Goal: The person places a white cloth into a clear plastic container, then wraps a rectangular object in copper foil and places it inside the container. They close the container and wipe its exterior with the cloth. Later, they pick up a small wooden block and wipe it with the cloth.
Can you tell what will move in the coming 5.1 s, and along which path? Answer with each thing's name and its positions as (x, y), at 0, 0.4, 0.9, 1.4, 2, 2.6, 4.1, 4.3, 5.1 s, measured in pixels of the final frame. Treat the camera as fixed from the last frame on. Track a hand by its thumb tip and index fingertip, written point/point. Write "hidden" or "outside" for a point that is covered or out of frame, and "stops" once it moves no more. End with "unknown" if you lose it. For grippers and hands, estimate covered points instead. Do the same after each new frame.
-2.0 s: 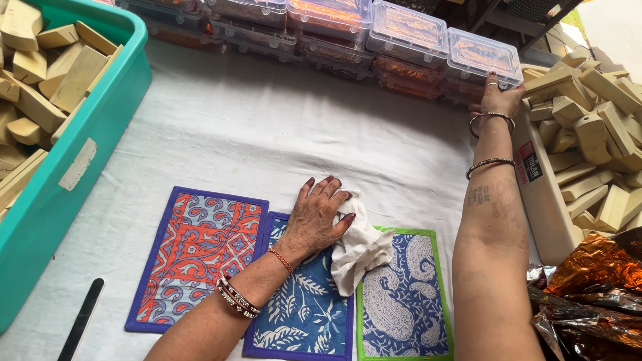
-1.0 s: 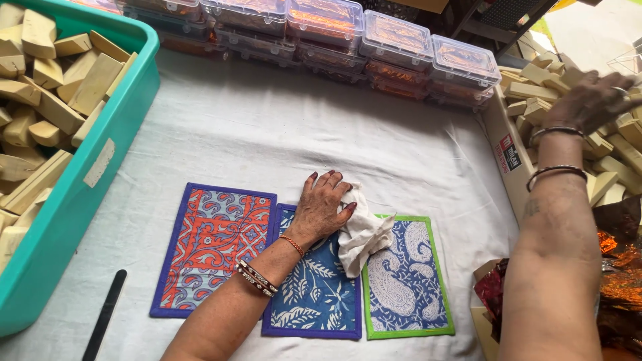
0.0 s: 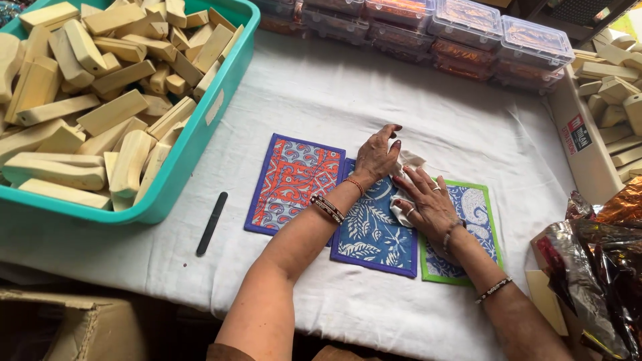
white cloth: (407, 186) (407, 180) (402, 171) (400, 169) (400, 169) (400, 169) (406, 162) (403, 172) (389, 165)
small wooden block: (60, 108) (60, 108) (60, 108) (60, 108) (87, 50) (87, 53) (368, 122) (406, 165) hidden
small wooden block: (112, 112) (112, 112) (112, 112) (145, 64) (119, 71) (122, 72) (252, 141) stops
left hand: (396, 141)/(396, 125) (404, 148)/(403, 142) (306, 86)/(306, 69) (163, 74)/(134, 57) (113, 79)/(79, 54) (113, 83)/(91, 66) (363, 133)/(356, 134) (398, 175)/(395, 167) (386, 190)/(386, 178)
right hand: (394, 207)/(394, 179) (407, 195)/(397, 174) (410, 190)/(399, 172) (408, 190)/(398, 172) (407, 188)/(398, 173) (406, 190)/(397, 173) (399, 186)/(401, 170) (402, 187)/(403, 173) (394, 180)/(395, 165)

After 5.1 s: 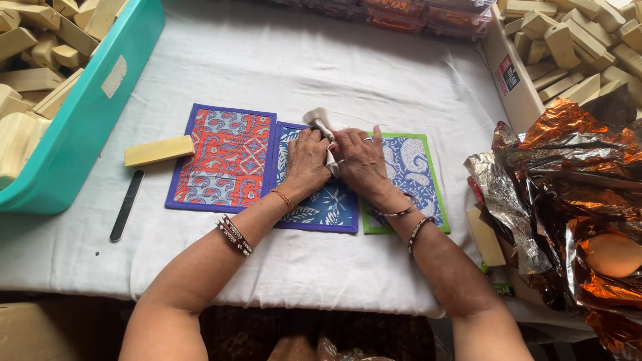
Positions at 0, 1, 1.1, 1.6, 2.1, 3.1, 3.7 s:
white cloth: (323, 135) (353, 123) (364, 114) (343, 133) (320, 124) (356, 127) (337, 141)
left hand: (332, 161)/(330, 148) (342, 159)/(335, 139) (342, 153)/(336, 145) (339, 150)/(334, 142) (336, 154)/(332, 146) (345, 161)/(336, 147) (331, 141)/(345, 149)
right hand: (335, 149)/(332, 133) (367, 125)/(369, 123) (379, 118)/(380, 116) (351, 146)/(344, 129) (336, 147)/(336, 123) (369, 130)/(374, 125) (332, 168)/(332, 147)

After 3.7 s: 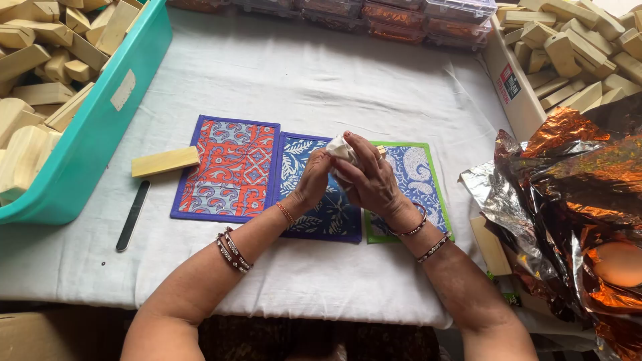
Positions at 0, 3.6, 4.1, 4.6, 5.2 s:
white cloth: (341, 150) (362, 145) (363, 140) (386, 138) (371, 147)
right hand: (336, 177)/(336, 157) (358, 148)/(360, 139) (361, 153)/(362, 139) (382, 136)/(386, 129) (369, 144)/(369, 130)

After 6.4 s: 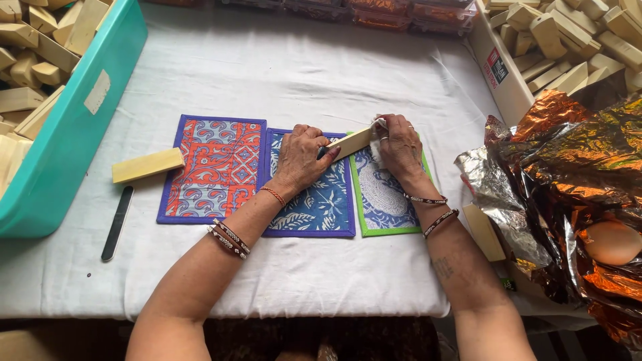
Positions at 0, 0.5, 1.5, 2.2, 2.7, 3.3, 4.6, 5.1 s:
white cloth: (378, 134) (355, 140) (365, 123) (368, 124) (363, 123) (356, 128) (349, 126) (328, 136)
left hand: (338, 153)/(329, 148) (331, 147)/(328, 143) (334, 149)/(331, 143) (332, 150)/(328, 138) (335, 162)/(327, 146) (329, 143)/(327, 138) (336, 160)/(325, 149) (323, 157)/(321, 144)
right hand: (379, 132)/(377, 118) (353, 141)/(352, 124) (364, 128)/(368, 113) (369, 126)/(376, 110) (368, 137)/(370, 119) (364, 142)/(362, 121) (358, 146)/(359, 124) (334, 156)/(334, 135)

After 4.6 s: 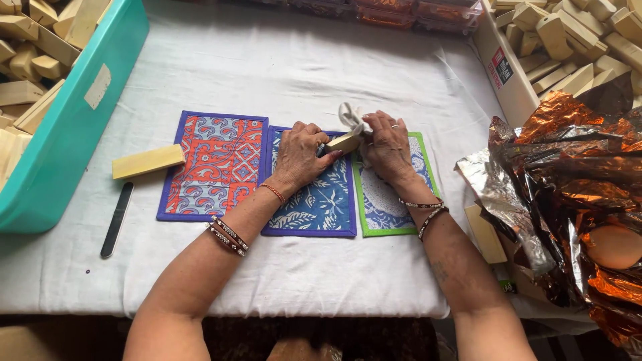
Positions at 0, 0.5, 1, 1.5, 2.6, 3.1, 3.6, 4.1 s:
white cloth: (353, 121) (332, 131) (366, 112) (343, 128) (358, 123) stops
small wooden block: (343, 143) (344, 142) (345, 140) (345, 146) (317, 121) (317, 121) (327, 117) hidden
small wooden block: (147, 161) (147, 161) (147, 161) (147, 161) (147, 161) (154, 157) (315, 105) (297, 110)
left hand: (339, 156)/(328, 145) (325, 153)/(325, 140) (340, 154)/(333, 136) (336, 148)/(329, 145) (292, 160)/(283, 128) (155, 173)/(145, 151) (318, 120)/(307, 97) (284, 114)/(293, 96)
right hand: (361, 143)/(363, 120) (337, 152)/(338, 131) (373, 130)/(377, 113) (361, 142)/(355, 126) (375, 135)/(373, 123) (380, 141)/(372, 123) stops

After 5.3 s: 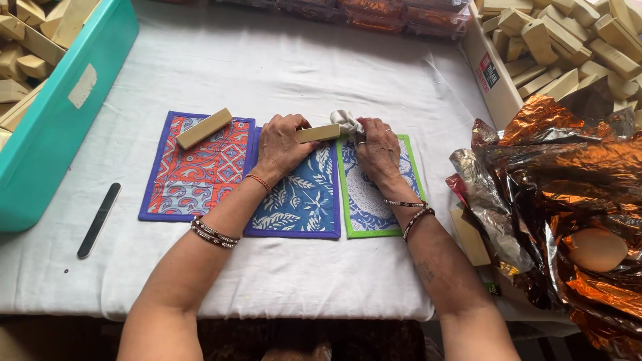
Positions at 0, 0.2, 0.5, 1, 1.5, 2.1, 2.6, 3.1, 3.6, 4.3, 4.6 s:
white cloth: (346, 123) (361, 107) (306, 124) (354, 110) (322, 128) (311, 127) (352, 118) (344, 113) (310, 123) (310, 126) (346, 115)
small wooden block: (318, 133) (326, 135) (330, 136) (330, 141) (324, 149) (330, 141) (334, 135) (330, 132) (333, 133) (337, 134) (339, 134)
left hand: (321, 144)/(308, 130) (333, 149)/(317, 126) (328, 148)/(310, 103) (327, 150)/(323, 130) (325, 155)/(321, 139) (323, 146)/(319, 137) (326, 150)/(323, 133) (323, 144)/(317, 133) (313, 137)/(310, 130) (318, 142)/(316, 132) (330, 145)/(327, 126)
right hand: (365, 138)/(359, 120) (370, 119)/(371, 102) (318, 149)/(315, 126) (362, 123)/(365, 113) (336, 142)/(336, 126) (328, 143)/(320, 121) (368, 132)/(361, 110) (351, 129)/(355, 116) (324, 142)/(318, 118) (326, 144)/(315, 120) (368, 132)/(359, 112)

